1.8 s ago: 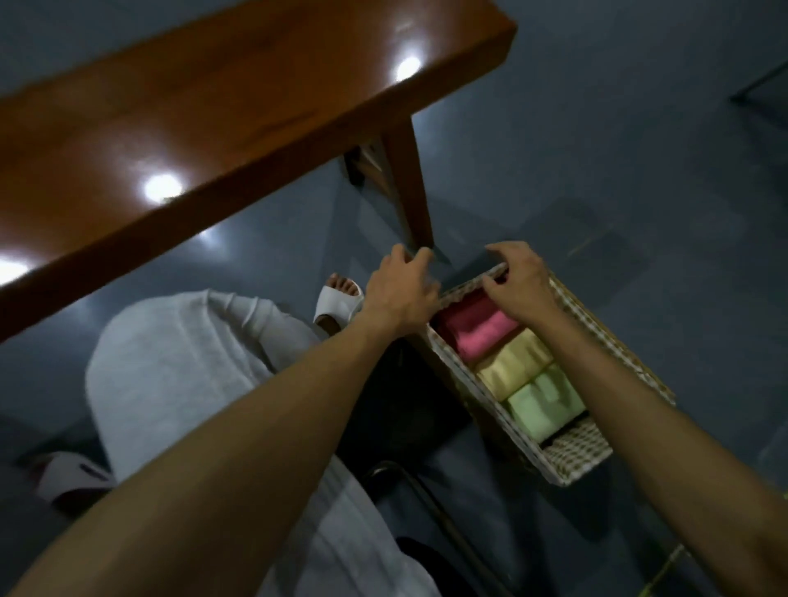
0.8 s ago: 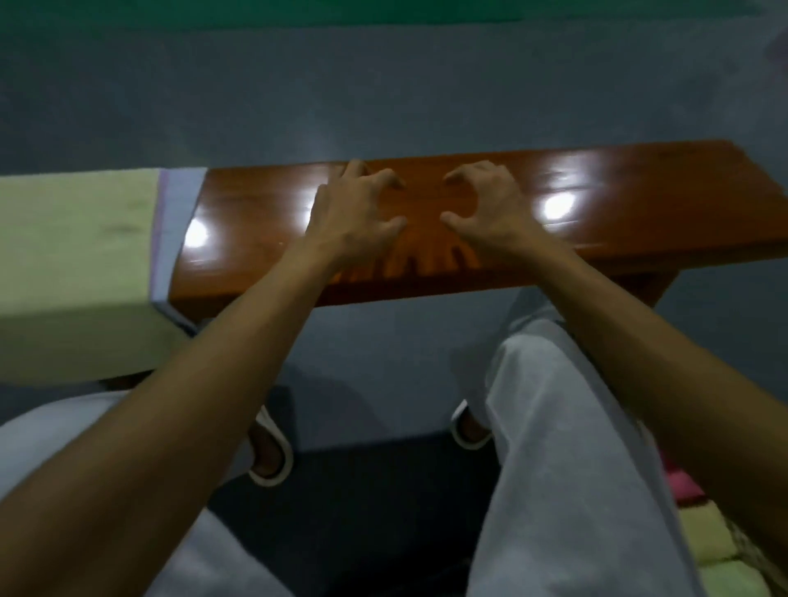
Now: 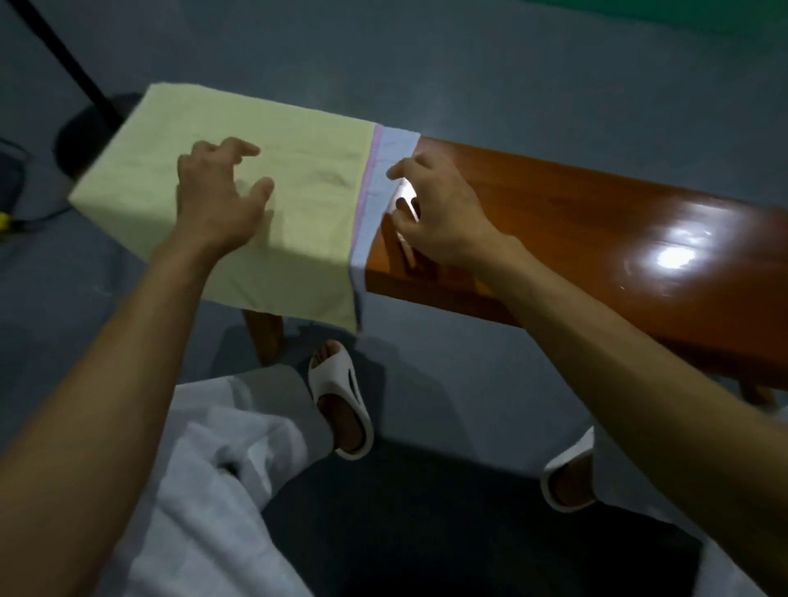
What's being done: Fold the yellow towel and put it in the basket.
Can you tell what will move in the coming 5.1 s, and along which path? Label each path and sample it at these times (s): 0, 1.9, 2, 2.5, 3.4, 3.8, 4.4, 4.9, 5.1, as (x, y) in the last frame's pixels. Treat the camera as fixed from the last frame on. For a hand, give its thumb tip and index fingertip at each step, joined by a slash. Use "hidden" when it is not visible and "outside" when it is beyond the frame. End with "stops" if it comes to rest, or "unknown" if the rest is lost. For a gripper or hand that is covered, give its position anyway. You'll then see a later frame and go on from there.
yellow towel: (252, 203) (396, 198) (416, 192) (632, 178) (619, 281) (616, 269) (605, 270) (605, 268) (620, 267)
left hand: (267, 179)/(253, 150) (357, 120)/(358, 127) (379, 38)/(382, 47) (587, 71)/(580, 72) (560, 298)/(531, 307) (524, 252)/(530, 212) (533, 225)/(517, 187) (504, 210)/(496, 215) (510, 185)/(497, 185)
right hand: (393, 208)/(392, 168) (492, 109)/(503, 122) (523, 82)/(522, 94) outside (767, 237)/(784, 251) (747, 239)/(743, 265) (707, 238)/(740, 207) (747, 260)/(751, 265) outside

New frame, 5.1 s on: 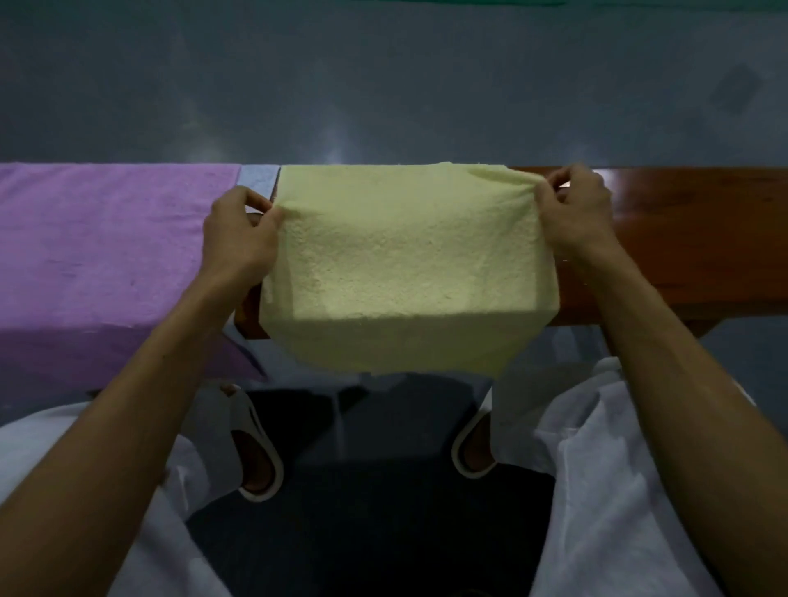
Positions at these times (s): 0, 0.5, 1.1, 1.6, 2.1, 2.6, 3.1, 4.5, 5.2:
yellow towel: (409, 256) (409, 256) (406, 253) (411, 251) (434, 57) (418, 222) (418, 260) (409, 252) (416, 252)
left hand: (278, 205)/(269, 206) (286, 237)/(287, 209) (276, 205)/(263, 203) (273, 180)/(270, 178) (240, 8)/outside (274, 260)/(285, 262) (302, 336)/(306, 341) (369, 254)/(353, 208) (299, 235)/(263, 231)
right hand: (540, 179)/(543, 183) (527, 231)/(523, 206) (538, 212)/(544, 199) (557, 166)/(553, 168) outside (562, 251)/(554, 259) (559, 321)/(561, 322) (445, 247)/(454, 204) (521, 219)/(547, 220)

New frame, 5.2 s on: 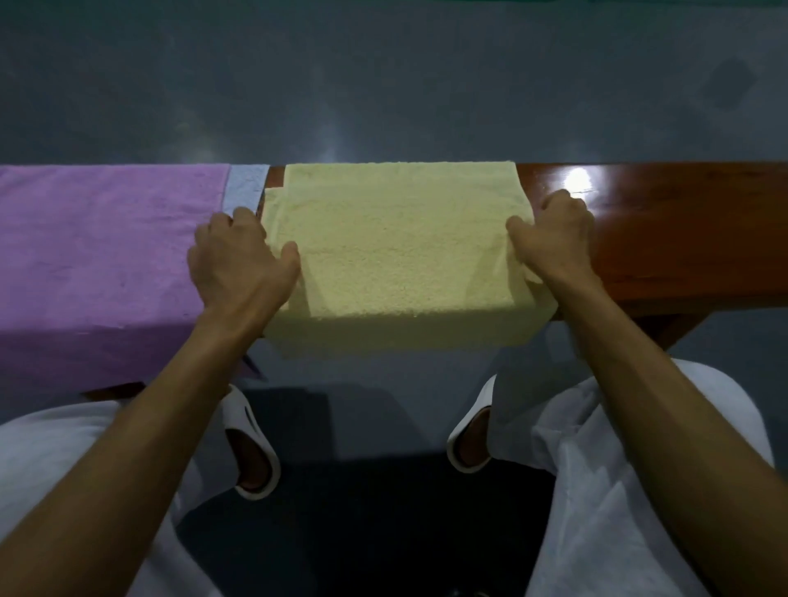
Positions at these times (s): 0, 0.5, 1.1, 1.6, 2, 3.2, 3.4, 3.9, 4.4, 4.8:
yellow towel: (404, 250) (408, 251) (405, 251) (413, 252) (416, 252) (411, 171) (402, 128) (413, 239) stops
left hand: (288, 234)/(251, 231) (297, 228)/(291, 236) (309, 249)/(285, 224) (303, 247)/(316, 227) (311, 259)/(315, 237) (262, 113)/(253, 107) (255, 125)/(241, 113) (294, 215)/(271, 220) (310, 203)/(289, 182) (315, 237)/(306, 198)
right hand: (508, 215)/(534, 217) (519, 214)/(525, 236) (509, 230)/(519, 193) (519, 234)/(519, 200) (527, 234)/(520, 206) (573, 85)/(565, 68) (587, 131)/(577, 112) (563, 273)/(555, 276) (516, 236)/(543, 223) (507, 243)/(510, 198)

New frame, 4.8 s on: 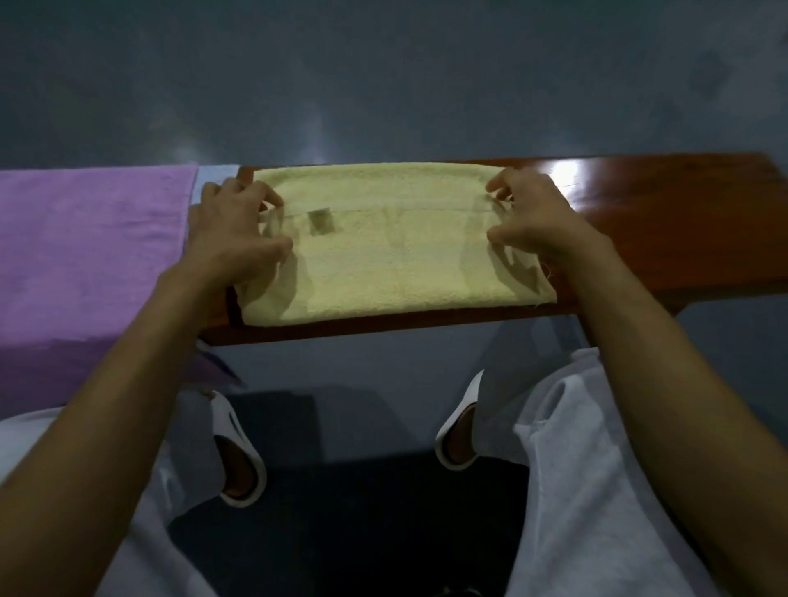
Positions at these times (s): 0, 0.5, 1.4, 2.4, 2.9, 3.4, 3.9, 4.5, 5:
yellow towel: (394, 240) (392, 243) (392, 243) (391, 227) (384, 228) (387, 234) (386, 235) (406, 233) (353, 237)
left hand: (288, 240)/(278, 200) (285, 225)/(267, 213) (286, 214)/(276, 214) (265, 164)/(258, 174) (374, 231)/(359, 190) (331, 235)/(299, 188) (331, 244)/(311, 218) (380, 254)/(359, 213) (268, 181)/(312, 201)
right hand: (485, 240)/(487, 194) (498, 221)/(504, 211) (482, 258)/(483, 225) (501, 162)/(494, 177) (377, 221)/(392, 177) (446, 218)/(459, 180) (474, 211)/(509, 193) (521, 176)/(535, 177) (325, 186)/(343, 119)

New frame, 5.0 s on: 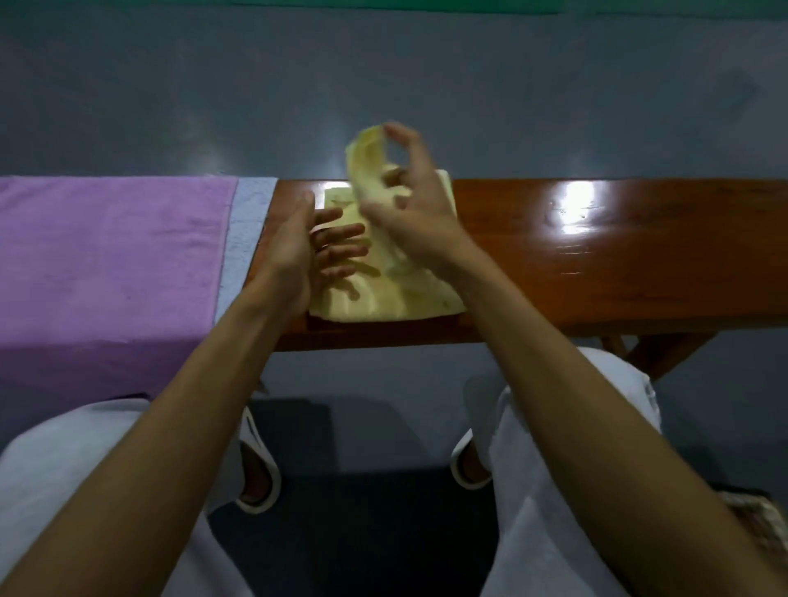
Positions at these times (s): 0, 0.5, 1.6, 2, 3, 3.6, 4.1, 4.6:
yellow towel: (387, 252) (367, 252) (392, 253) (382, 266) (380, 264) (394, 259) stops
left hand: (308, 196)/(348, 216) (334, 221)/(304, 208) (378, 258)/(351, 207) (349, 300)/(336, 252) (317, 224)/(317, 229) (393, 281)/(390, 234) (373, 249)/(376, 217) (322, 226)/(299, 180)
right hand: (365, 203)/(385, 139) (397, 219)/(412, 187) (420, 223)/(455, 160) (418, 303)/(422, 264) (429, 228)/(441, 255) (456, 230)/(458, 233) (419, 245)/(418, 209) (456, 229)/(459, 177)

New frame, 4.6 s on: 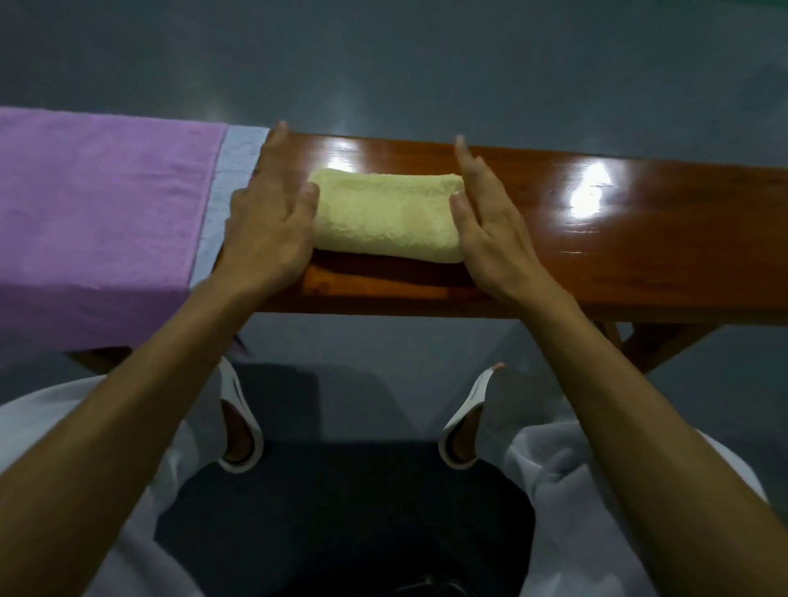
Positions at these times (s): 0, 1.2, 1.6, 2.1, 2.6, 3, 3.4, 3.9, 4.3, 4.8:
yellow towel: (387, 217) (399, 220) (417, 245) (512, 272) (720, 358) outside outside outside (702, 596) outside
left hand: (311, 178)/(288, 125) (351, 213)/(352, 192) (356, 223)/(368, 205) (421, 237)/(429, 219) (578, 287)/(590, 271) (670, 382)/(702, 365) (695, 522)/(708, 496) outside outside/(635, 572) outside
right hand: (455, 193)/(463, 135) (447, 225)/(439, 193) (459, 248)/(450, 215) (545, 256)/(544, 224) (698, 335)/(705, 299) outside outside outside outside/(710, 596) outside/(694, 579)

